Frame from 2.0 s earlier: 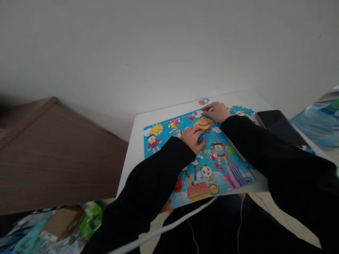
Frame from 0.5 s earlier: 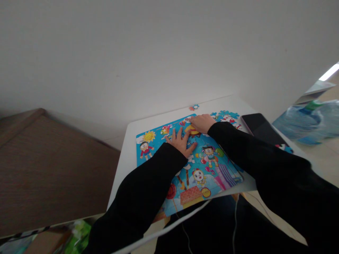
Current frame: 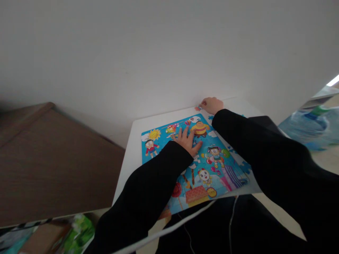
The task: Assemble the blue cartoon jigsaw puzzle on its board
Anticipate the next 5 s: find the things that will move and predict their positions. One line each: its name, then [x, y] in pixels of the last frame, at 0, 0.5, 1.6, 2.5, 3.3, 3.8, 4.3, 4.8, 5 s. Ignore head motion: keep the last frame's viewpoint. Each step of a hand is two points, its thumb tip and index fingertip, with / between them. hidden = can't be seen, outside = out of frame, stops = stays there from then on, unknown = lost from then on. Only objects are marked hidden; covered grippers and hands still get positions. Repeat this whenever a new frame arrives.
blue puzzle piece with white patch: [201, 107] [206, 111] [164, 160] [165, 161] [166, 161] [170, 135] [199, 147] [196, 146] [196, 146]
left hand: [202, 142]/[195, 129] [199, 138]/[193, 125] [157, 157]/[158, 155] [163, 162]/[161, 161] [165, 165]/[163, 158] [165, 166]/[163, 152] stops
right hand: [200, 105]/[202, 105] [205, 114]/[207, 110] [164, 160]/[165, 158] [168, 159]/[166, 158] [169, 164]/[167, 158] [170, 141]/[171, 136] [200, 147]/[200, 146] [198, 146]/[194, 144] [198, 147]/[193, 143]

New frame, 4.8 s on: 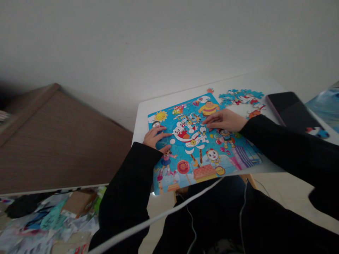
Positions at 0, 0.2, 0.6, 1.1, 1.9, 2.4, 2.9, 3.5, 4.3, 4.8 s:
blue puzzle piece with white patch: [203, 128] [203, 128] [170, 139] [168, 142] [171, 142] stops
left hand: [170, 145]/[170, 135] [170, 145]/[170, 135] [167, 143]/[168, 135] [164, 141]/[166, 139] [169, 142]/[167, 138] [169, 143]/[168, 137] [169, 142]/[168, 138] [168, 141]/[169, 135] [173, 144]/[174, 130] [178, 148]/[177, 128]
right hand: [206, 126]/[201, 125] [206, 127]/[201, 124] [176, 133]/[170, 140] [173, 143]/[170, 140] [171, 144]/[170, 142] [173, 143]/[172, 140] [173, 143]/[174, 143] [199, 136]/[191, 130] [208, 142]/[199, 133] [200, 144]/[195, 136]

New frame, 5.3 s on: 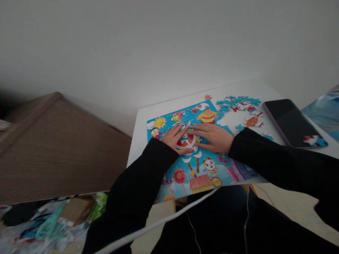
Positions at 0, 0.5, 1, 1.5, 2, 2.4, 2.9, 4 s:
bunch of loose puzzle pieces: [188, 131] [190, 135] [188, 135] [188, 138] [187, 139] [187, 138] [186, 138] [183, 134]
left hand: [190, 151]/[187, 127] [187, 142]/[187, 135] [181, 139]/[185, 133] [187, 145]/[187, 132] [189, 153]/[184, 130] [188, 146]/[187, 129] [185, 142]/[184, 127] [177, 134]/[176, 124]
right hand: [195, 145]/[190, 133] [199, 136]/[196, 133] [204, 127]/[200, 126] [197, 145]/[192, 132] [195, 157]/[189, 131] [189, 155]/[183, 130] [186, 153]/[184, 129] [180, 142]/[182, 132]

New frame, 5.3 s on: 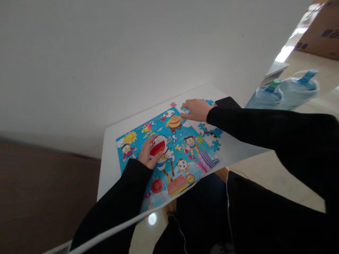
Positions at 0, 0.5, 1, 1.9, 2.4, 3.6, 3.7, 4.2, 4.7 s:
bunch of loose puzzle pieces: [186, 110] [202, 110] stops
blue, white and red puzzle piece: hidden hidden [252, 125] [220, 130] hidden hidden hidden hidden hidden
blue puzzle piece with dark markings: hidden hidden hidden hidden [214, 128] [170, 128] [171, 127] [178, 135] [178, 133]
left hand: [162, 151]/[158, 136] [178, 160]/[178, 143] [173, 157]/[176, 146] [176, 151]/[174, 143] [176, 152]/[171, 143] [176, 152]/[173, 142] [176, 152]/[174, 142] [177, 154]/[175, 142] [180, 156]/[178, 141]
right hand: [179, 115]/[183, 111] [201, 112]/[197, 105] [249, 131]/[242, 126] [223, 135]/[215, 129] [220, 138]/[215, 132] [172, 130]/[172, 126] [174, 128]/[172, 125] [183, 140]/[179, 137] [183, 139]/[178, 134]

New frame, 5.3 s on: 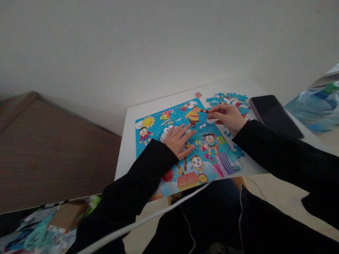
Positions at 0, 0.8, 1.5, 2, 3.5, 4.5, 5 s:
blue puzzle piece with dark markings: [204, 111] [201, 124] [198, 126] [197, 125] stops
small blue and brown puzzle piece: hidden hidden hidden hidden [190, 131] [180, 135] [186, 133]
left hand: [194, 147]/[195, 132] [196, 150]/[197, 133] [193, 147]/[194, 136] [194, 146]/[194, 133] [193, 147]/[194, 135] [173, 136]/[180, 136] [187, 137]/[184, 127]
right hand: [207, 115]/[208, 113] [203, 126]/[199, 123] [201, 129]/[200, 128] [201, 128]/[199, 126] [202, 129]/[196, 125] [203, 124]/[196, 119] [199, 135]/[192, 132]

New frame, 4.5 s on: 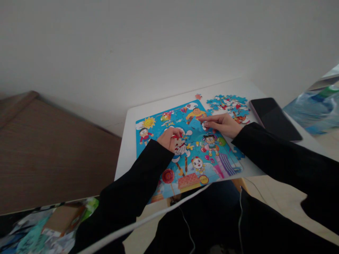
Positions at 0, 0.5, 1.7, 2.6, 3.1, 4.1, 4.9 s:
small blue and brown puzzle piece: [181, 135] [187, 134] [188, 123] [191, 126] stops
left hand: [174, 137]/[180, 137] [188, 137]/[185, 128] [183, 121]/[186, 120] [188, 130]/[190, 126] [188, 127]/[190, 125] [184, 132]/[191, 126] [183, 129]/[189, 125]
right hand: [204, 125]/[197, 120] [200, 136]/[193, 133] [198, 142]/[192, 139] [198, 142]/[193, 141] [197, 143]/[193, 142] [197, 142]/[193, 142] [223, 108]/[217, 107]

